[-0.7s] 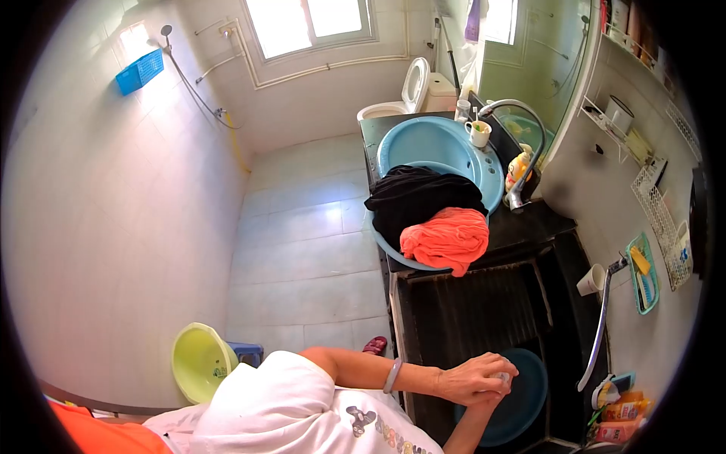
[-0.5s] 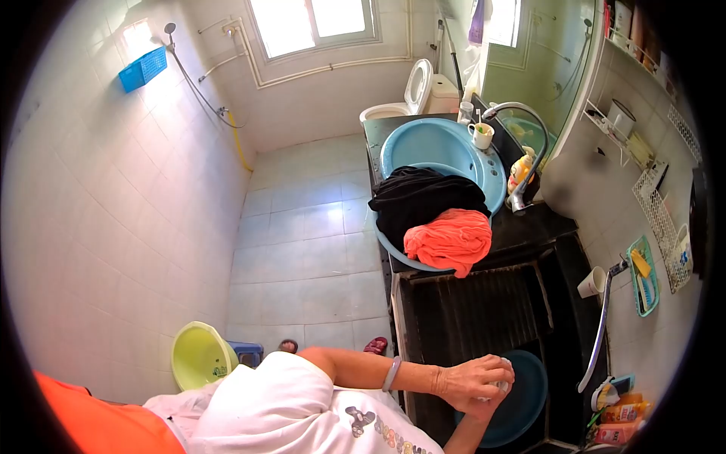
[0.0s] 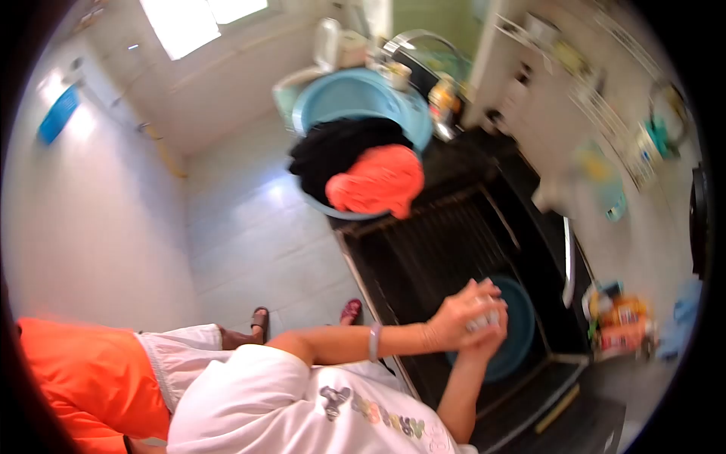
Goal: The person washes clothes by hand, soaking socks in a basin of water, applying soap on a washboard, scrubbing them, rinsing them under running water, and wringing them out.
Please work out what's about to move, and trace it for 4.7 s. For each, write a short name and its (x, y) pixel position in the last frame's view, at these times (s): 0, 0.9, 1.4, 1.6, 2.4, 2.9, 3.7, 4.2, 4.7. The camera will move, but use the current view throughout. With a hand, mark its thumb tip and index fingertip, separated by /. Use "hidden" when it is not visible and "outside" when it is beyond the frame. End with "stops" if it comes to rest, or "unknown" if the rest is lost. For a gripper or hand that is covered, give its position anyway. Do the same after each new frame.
white and grey socks bundle: (482, 319) (479, 307) (458, 319) (441, 312) (439, 303) (437, 297) hidden hidden (455, 307)
left hand: (491, 326)/(500, 302) (520, 296)/(511, 311) (512, 333)/(500, 328) (493, 334)/(479, 330) (477, 314)/(456, 314) (485, 316)/(471, 313) (493, 301)/(472, 301) (495, 303)/(481, 301) (477, 291)/(485, 301)
right hand: (494, 305)/(485, 300) (480, 341)/(489, 340) (446, 334)/(454, 336) (433, 323)/(441, 319) (418, 309)/(422, 302) (424, 305)/(430, 296) (429, 297)/(429, 294) (426, 298)/(429, 295) (438, 333)/(448, 337)

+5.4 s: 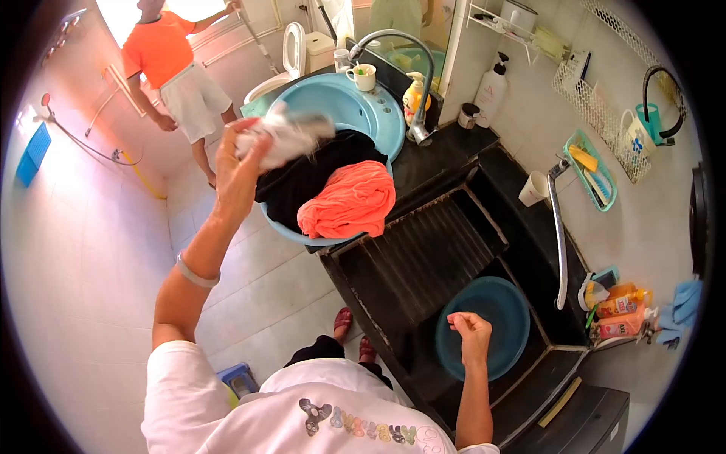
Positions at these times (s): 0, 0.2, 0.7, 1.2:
white and grey socks bundle: (284, 136) (282, 114) (329, 162) (324, 166)
left hand: (273, 140)/(265, 124) (293, 135)/(270, 116) (327, 175)/(335, 157) (197, 180)/(185, 160)
right hand: (456, 317)/(451, 317) (444, 314)/(441, 314) (431, 323)/(432, 321) (441, 333)/(442, 332)

